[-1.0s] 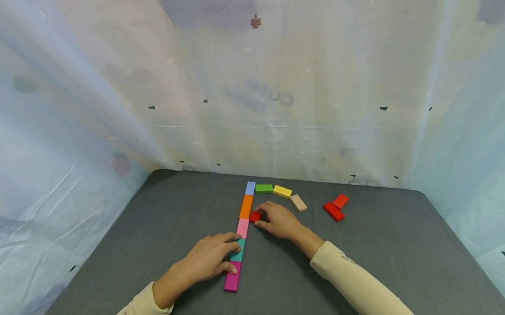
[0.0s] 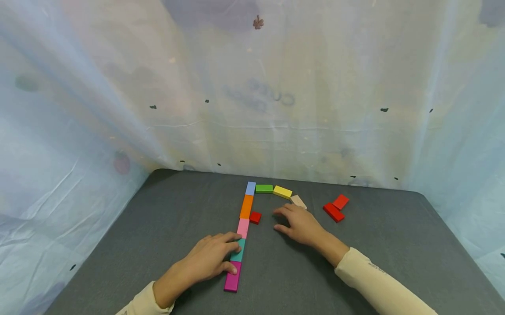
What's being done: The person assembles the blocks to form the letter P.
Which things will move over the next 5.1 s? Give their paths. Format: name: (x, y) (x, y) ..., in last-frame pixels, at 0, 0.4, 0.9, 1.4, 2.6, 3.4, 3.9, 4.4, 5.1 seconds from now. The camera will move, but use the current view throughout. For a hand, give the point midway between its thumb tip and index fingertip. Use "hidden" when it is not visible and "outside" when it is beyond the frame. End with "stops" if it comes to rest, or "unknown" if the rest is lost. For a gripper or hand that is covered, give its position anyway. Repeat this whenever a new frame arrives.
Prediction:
long red rectangular block: (334, 212) (334, 212) (334, 212) (334, 212) (336, 211) (338, 210) (331, 211) (318, 209) (300, 209)
right hand: (271, 222) (303, 220) (334, 216) (335, 218) (337, 214) (339, 214) (331, 214) (318, 213) (300, 211)

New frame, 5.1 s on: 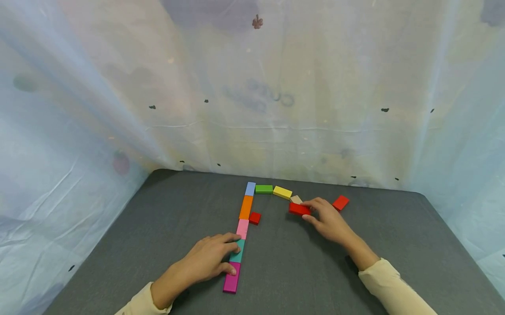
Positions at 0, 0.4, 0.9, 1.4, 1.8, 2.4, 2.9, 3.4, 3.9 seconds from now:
long red rectangular block: (300, 209) (288, 209) (276, 214) (272, 219) stops
right hand: (300, 212) (287, 212) (275, 217) (271, 222) (270, 223) (270, 223) (271, 223) (295, 221) (324, 212)

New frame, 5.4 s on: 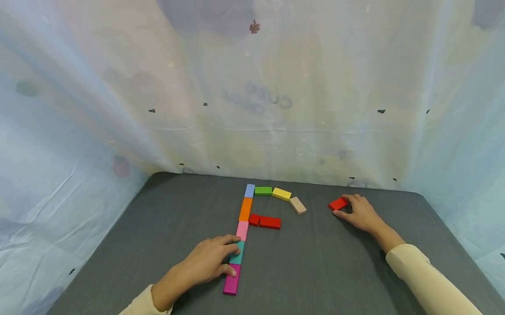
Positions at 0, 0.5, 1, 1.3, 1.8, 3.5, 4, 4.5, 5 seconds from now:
red rectangular block: (339, 204) (339, 204) (337, 203) (339, 203) (334, 203) (294, 213) (292, 217) stops
right hand: (336, 205) (337, 205) (336, 204) (337, 203) (331, 203) (292, 214) (289, 218) stops

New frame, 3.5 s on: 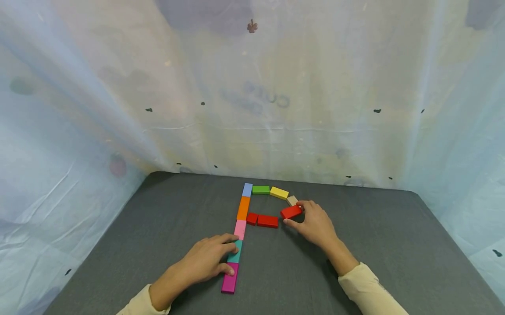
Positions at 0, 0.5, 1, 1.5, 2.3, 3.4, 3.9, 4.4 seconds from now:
right hand: (289, 213) (286, 217) (286, 219) (285, 218) (285, 219) (298, 207) stops

